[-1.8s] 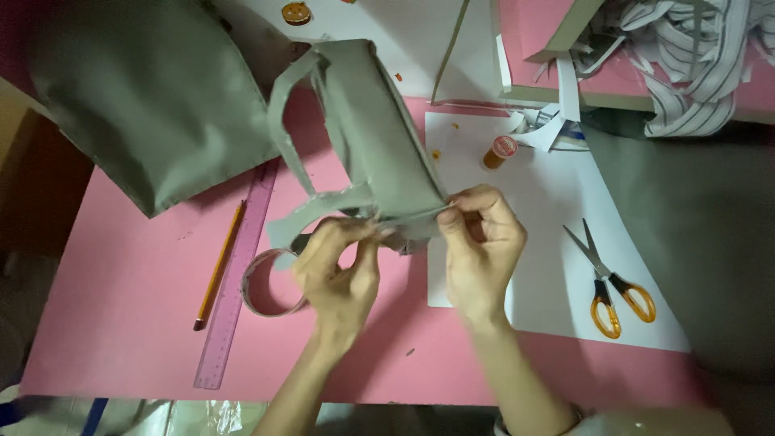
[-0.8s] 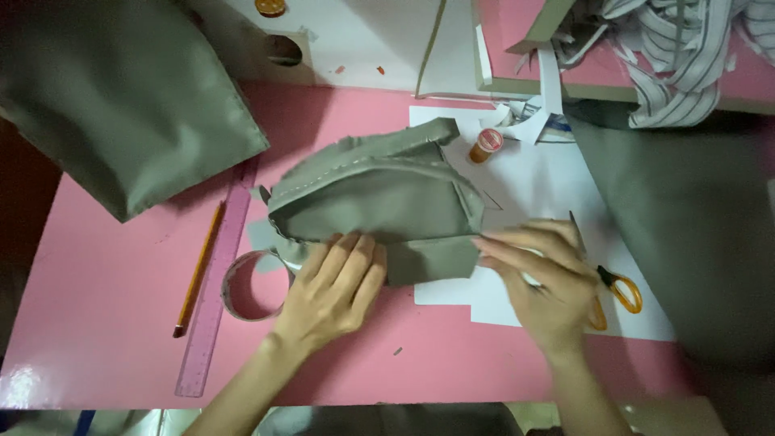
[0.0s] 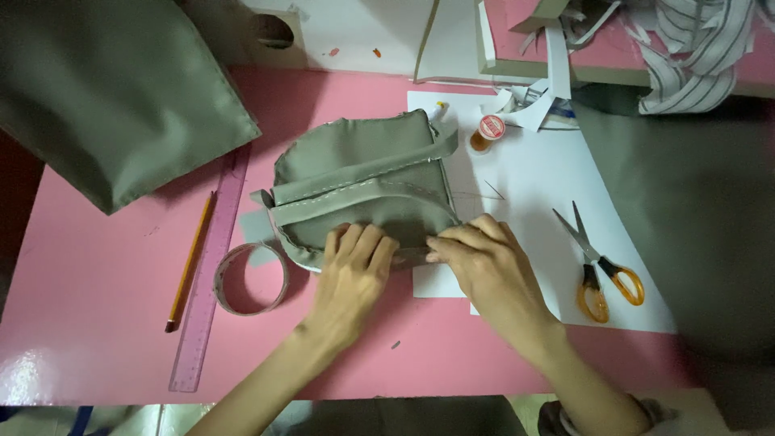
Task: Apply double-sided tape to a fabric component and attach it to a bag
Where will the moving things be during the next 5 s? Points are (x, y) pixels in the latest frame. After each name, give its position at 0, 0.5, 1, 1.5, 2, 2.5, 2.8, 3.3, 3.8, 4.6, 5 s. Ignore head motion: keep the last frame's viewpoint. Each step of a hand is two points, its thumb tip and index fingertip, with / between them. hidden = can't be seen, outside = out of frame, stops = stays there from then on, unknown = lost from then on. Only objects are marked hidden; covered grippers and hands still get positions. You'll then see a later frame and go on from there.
left hand: (389, 244)/(391, 246) (386, 247)/(390, 249) (397, 257)/(391, 257) (392, 253)/(402, 256) (351, 248)/(364, 259) (368, 246)/(369, 253) (374, 248)/(373, 254) (378, 256)/(388, 251) (384, 239)/(384, 240) (392, 229)/(404, 236) (391, 228)/(401, 229)
right hand: (435, 251)/(433, 256) (428, 241)/(436, 247) (447, 241)/(430, 239) (453, 234)/(442, 249) (423, 251)/(415, 240) (403, 244)/(400, 246) (408, 243)/(406, 244) (444, 236)/(433, 235) (452, 220)/(439, 218) (446, 228)/(433, 219) (434, 217)/(445, 226)

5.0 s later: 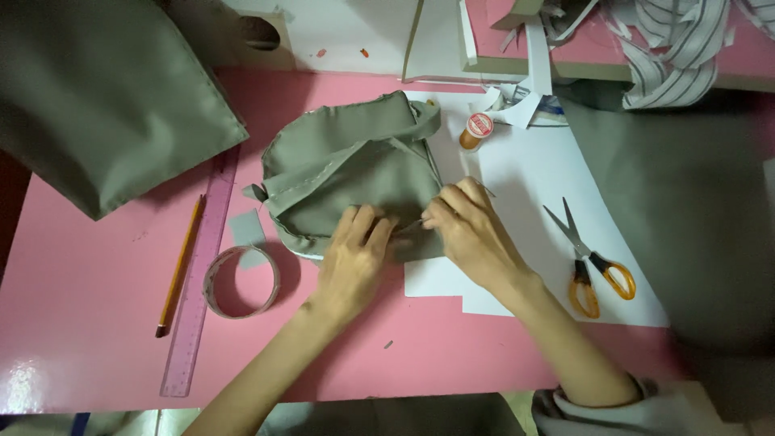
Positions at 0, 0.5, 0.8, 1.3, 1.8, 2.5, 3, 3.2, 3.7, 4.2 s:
small grey-green fabric backpack: (354, 177) (356, 172) (358, 173) (363, 180) (388, 182) (396, 168) (390, 165) (390, 164) (387, 162) (394, 167)
left hand: (381, 227)/(391, 228) (397, 219)/(397, 225) (395, 248)/(397, 207) (343, 246)/(360, 239) (377, 199)/(377, 200) (414, 200)/(432, 175) (422, 178)/(421, 182) (438, 180)/(437, 181) (436, 175)/(429, 188) (428, 198)/(442, 193)
right hand: (424, 216)/(436, 224) (433, 206)/(430, 217) (454, 221)/(458, 207) (468, 216)/(468, 197) (492, 198)/(522, 173) (492, 164)/(504, 168) (466, 160)/(469, 159) (470, 158)/(470, 165) (467, 164)/(460, 179) (477, 167)/(488, 177)

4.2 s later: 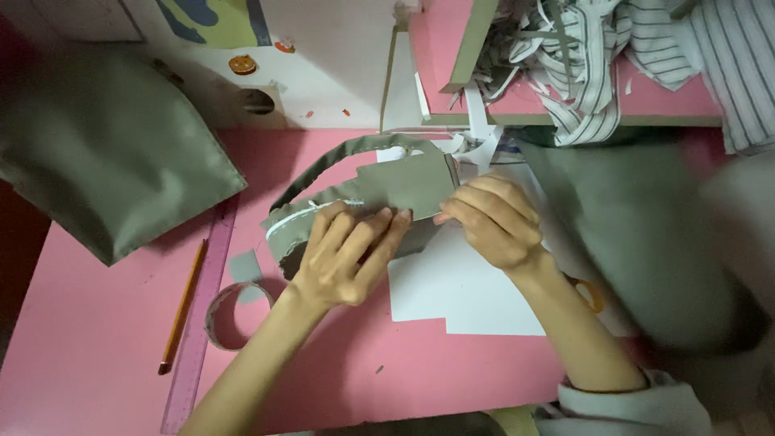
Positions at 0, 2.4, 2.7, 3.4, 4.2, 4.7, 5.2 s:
small grey-green fabric backpack: (367, 202) (361, 241) (359, 260) (371, 255) (361, 216) (364, 213) (366, 208)
right hand: (434, 199)/(443, 207) (450, 241)/(454, 246) (457, 252)/(448, 267) (432, 259)/(425, 248) (401, 246)/(385, 249) (393, 253)/(399, 270) (426, 254)/(421, 242)

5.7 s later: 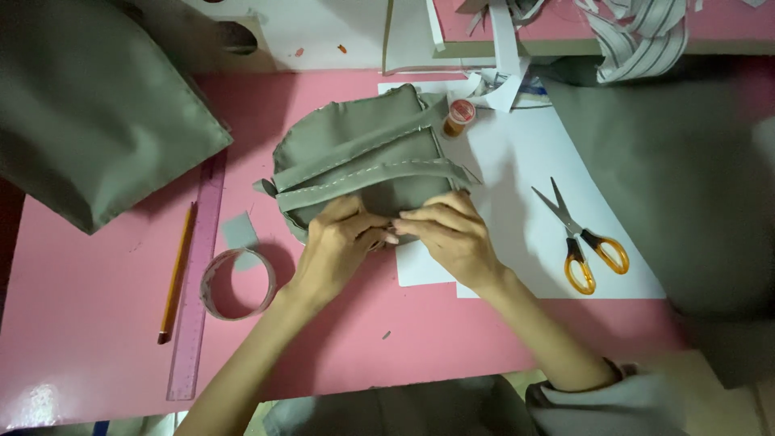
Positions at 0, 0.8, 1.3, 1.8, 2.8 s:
left hand: (394, 229)/(388, 224) (396, 227)/(393, 225) (391, 225)/(391, 227) (394, 221)/(403, 228) (405, 227)/(415, 214)
right hand: (406, 218)/(397, 224) (417, 225)/(415, 223) (440, 217)/(431, 210) (440, 207)/(440, 221) (451, 203)/(451, 210)

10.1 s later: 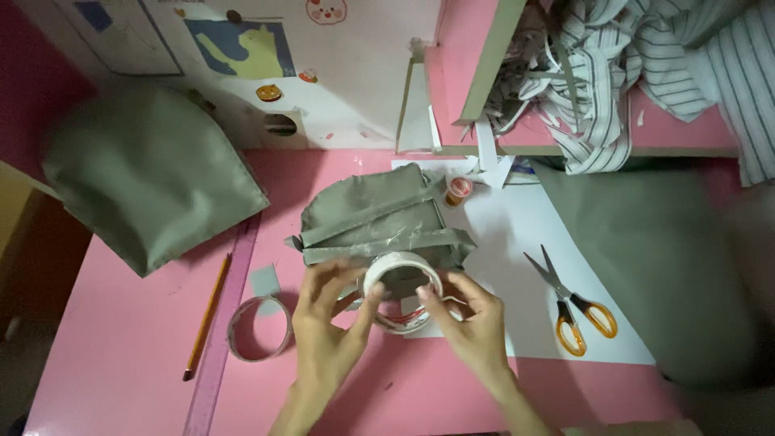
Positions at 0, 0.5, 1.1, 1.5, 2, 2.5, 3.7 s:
white double-sided tape roll: (402, 293) (424, 313) (418, 312) (415, 301) (424, 291) (414, 295) (315, 315)
white double-sided tape roll with clear wrapper: hidden (435, 318) (427, 320) (429, 305) (439, 291) (428, 294) (484, 291)
left hand: (376, 292)/(368, 273) (402, 332)/(384, 309) (386, 319)/(364, 284) (404, 350)/(401, 317) (409, 382)/(412, 326) (425, 347)/(425, 328) (316, 369)/(315, 351)
right hand: (425, 290)/(426, 284) (460, 282)/(452, 272) (454, 289)/(449, 279) (462, 308)/(466, 275) (441, 333)/(441, 320) (436, 334)/(435, 332) (530, 318)/(517, 312)

